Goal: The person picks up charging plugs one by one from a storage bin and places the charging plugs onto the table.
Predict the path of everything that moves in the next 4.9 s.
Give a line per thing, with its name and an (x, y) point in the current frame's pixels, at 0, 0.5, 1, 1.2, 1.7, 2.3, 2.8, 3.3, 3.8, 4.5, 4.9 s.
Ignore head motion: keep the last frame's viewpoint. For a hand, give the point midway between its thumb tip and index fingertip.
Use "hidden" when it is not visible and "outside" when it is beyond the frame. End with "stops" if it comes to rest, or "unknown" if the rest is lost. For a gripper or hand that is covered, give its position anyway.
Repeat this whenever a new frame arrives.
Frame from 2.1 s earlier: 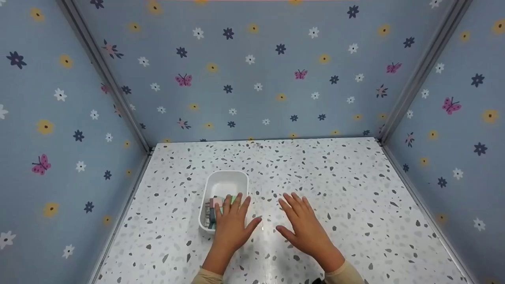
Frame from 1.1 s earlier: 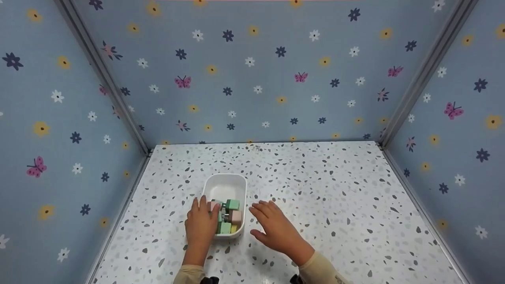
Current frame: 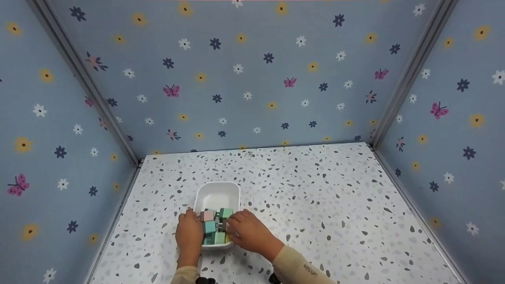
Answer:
pink charging plug: hidden hidden hidden hidden hidden hidden (234, 206) (241, 199) (249, 196) stops
right hand: (222, 224) (221, 225) (221, 220) (220, 220) (221, 219) (226, 213) (229, 203) (235, 194) (244, 192) stops

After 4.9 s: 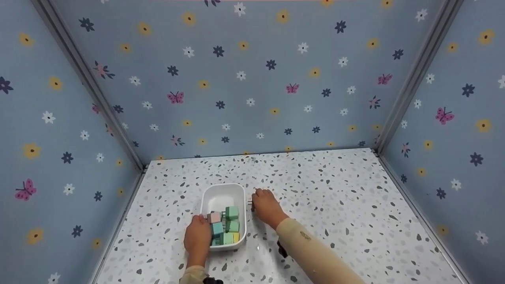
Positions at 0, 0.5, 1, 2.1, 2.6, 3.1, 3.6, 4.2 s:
right hand: (250, 199) (250, 200) (250, 200) (224, 201) (226, 206) stops

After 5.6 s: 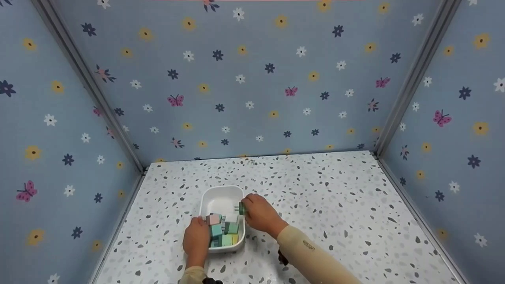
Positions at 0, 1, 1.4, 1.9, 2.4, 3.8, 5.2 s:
green charging plug: (242, 208) (251, 209) (252, 210) (253, 213) stops
right hand: (238, 202) (247, 203) (248, 203) (248, 206) (250, 210) (249, 209) (247, 205)

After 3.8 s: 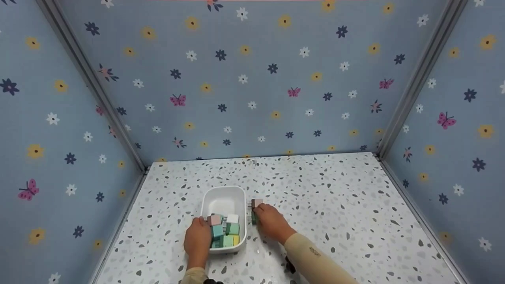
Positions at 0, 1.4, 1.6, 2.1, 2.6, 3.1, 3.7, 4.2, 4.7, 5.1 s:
right hand: (250, 210) (248, 206) (245, 206) (239, 209) (232, 216) (226, 226) (222, 232) stops

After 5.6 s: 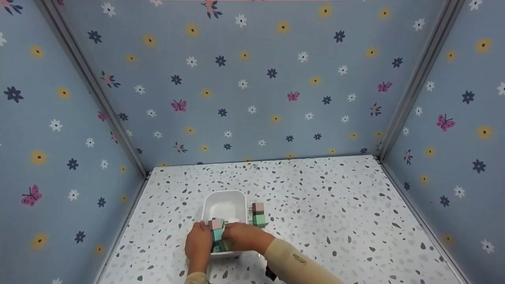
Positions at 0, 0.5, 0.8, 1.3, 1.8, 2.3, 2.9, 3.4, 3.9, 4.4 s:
green charging plug: (227, 245) (227, 245) (227, 245) (229, 243) (233, 240) (238, 237) (245, 237) (250, 235) (255, 235) (257, 234)
right hand: (221, 241) (221, 240) (221, 241) (224, 240) (226, 238) (231, 236) (239, 235) (244, 232) (248, 231) (250, 231)

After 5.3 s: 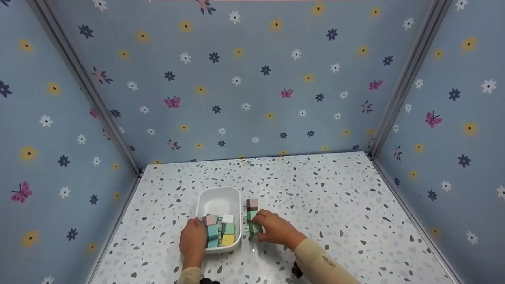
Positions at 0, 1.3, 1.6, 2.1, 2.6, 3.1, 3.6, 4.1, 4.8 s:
right hand: (249, 226) (247, 227) (247, 226) (247, 227) (246, 226) (245, 224) (240, 220) (235, 219) (223, 225)

